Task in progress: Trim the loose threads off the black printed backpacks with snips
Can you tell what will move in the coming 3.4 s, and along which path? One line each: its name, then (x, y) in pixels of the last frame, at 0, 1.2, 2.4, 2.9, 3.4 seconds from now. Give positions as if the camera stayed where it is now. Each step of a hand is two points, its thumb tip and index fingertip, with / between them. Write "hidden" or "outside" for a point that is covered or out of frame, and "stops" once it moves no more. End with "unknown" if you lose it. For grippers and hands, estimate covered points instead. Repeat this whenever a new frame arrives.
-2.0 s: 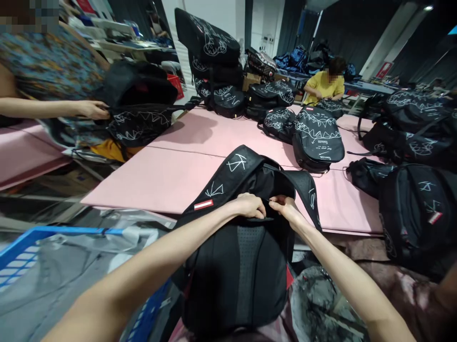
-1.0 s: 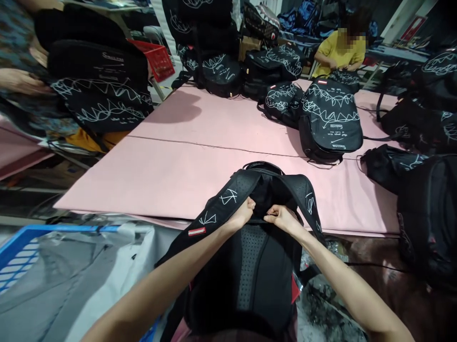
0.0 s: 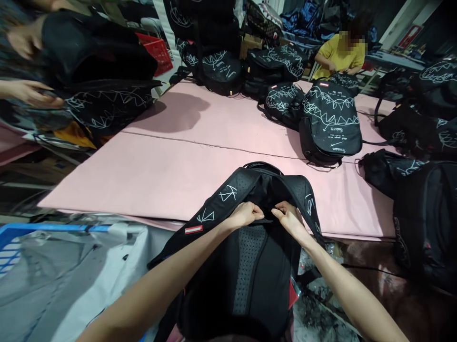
black backpack with white scribble print: (243, 256) (248, 254) (251, 252) (250, 250) (252, 246)
small black thread snips: hidden hidden (283, 211) (282, 206) (320, 250)
left hand: (262, 217)/(262, 216) (262, 220)/(263, 225) (262, 197)/(261, 212) (262, 210)/(261, 210) (224, 235)/(230, 223)
right hand: (274, 210)/(274, 207) (277, 224)/(276, 220) (278, 213)/(278, 210) (279, 208)/(279, 206) (301, 249)/(308, 231)

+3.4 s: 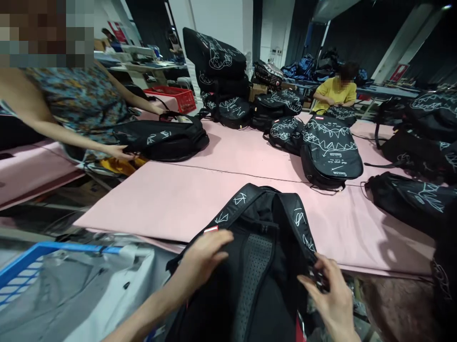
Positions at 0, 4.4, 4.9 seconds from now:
black backpack with white scribble print: (250, 271) (144, 207) (144, 207)
black backpack with white scribble print: (330, 150) (259, 254) (222, 294)
small black thread snips: (319, 278) hidden (288, 328)
right hand: (300, 276)/(307, 257) (329, 303)/(323, 286) (284, 331)/(286, 304)

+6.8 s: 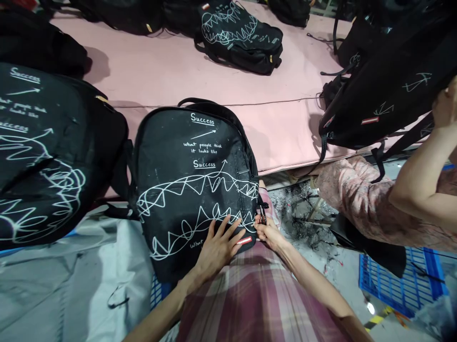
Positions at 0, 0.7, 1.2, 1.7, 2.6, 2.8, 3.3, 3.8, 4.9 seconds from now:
black backpack with white scribble print: (195, 190) (196, 191) (186, 189) (172, 193) (180, 203) (177, 202) (182, 203) (181, 206) (186, 202)
small black thread snips: (261, 216) (255, 221) (251, 223) (231, 221) (230, 234) (228, 233) (227, 236) (224, 240) (230, 237)
left hand: (242, 244)/(246, 232) (239, 249)/(245, 241) (216, 261)/(223, 251) unknown
right hand: (254, 227)/(257, 221) (247, 228)/(250, 225) (240, 230)/(241, 226) (220, 228)/(220, 229) (227, 235)/(223, 240) (227, 234)/(224, 240) (224, 238)/(221, 238) (226, 238)/(225, 241) (240, 233)/(223, 244)

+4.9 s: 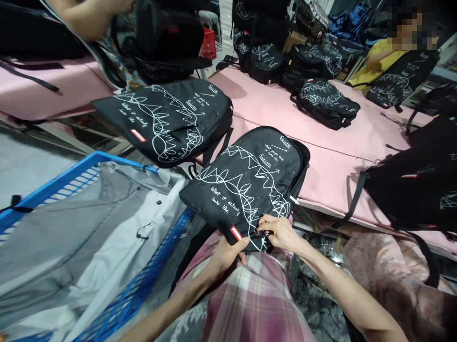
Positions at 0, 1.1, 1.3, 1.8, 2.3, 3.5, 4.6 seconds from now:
small black thread snips: (264, 233) (265, 232) (265, 236) (265, 239) (265, 242) stops
left hand: (249, 238)/(244, 243) (253, 240)/(248, 245) (252, 241)/(247, 247) (252, 243)/(248, 252) (252, 245)/(248, 258) stops
right hand: (272, 234)/(256, 235) (272, 235)/(257, 235) (272, 238)/(258, 237) (275, 242)/(257, 239) stops

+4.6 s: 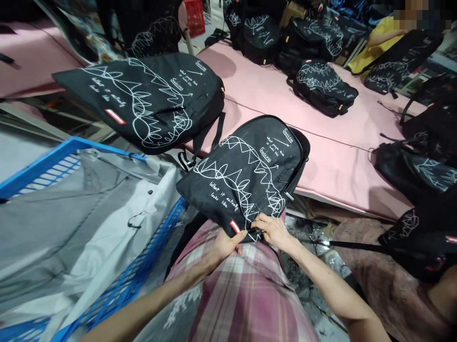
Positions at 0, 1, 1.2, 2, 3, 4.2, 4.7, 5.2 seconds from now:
small black thread snips: (257, 230) (258, 230) (263, 227) (254, 230) (265, 224) (282, 225) (255, 225) (322, 203)
right hand: (267, 230)/(250, 228) (268, 232)/(251, 228) (267, 229)/(254, 228) (255, 226)/(255, 229) (261, 224)/(256, 225) (269, 228)/(275, 232) (259, 227)/(253, 227) (315, 196)/(312, 199)

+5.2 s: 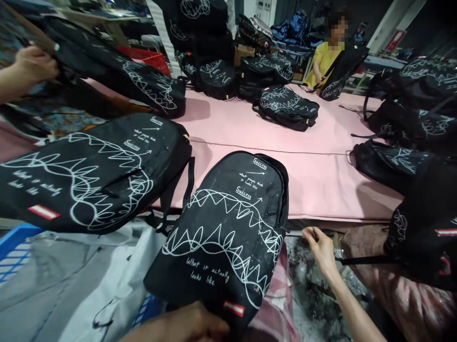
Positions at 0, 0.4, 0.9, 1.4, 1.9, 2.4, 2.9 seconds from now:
black backpack with white scribble print: (226, 232) (228, 231) (231, 227) (228, 232) (228, 226) (220, 222) (219, 224)
small black thread snips: (314, 234) (280, 201) (266, 231) (294, 192) stops
right hand: (304, 230)/(303, 233) (277, 202)/(274, 198) (272, 238)/(264, 237) (294, 193)/(296, 188) (267, 221)/(263, 216) unknown

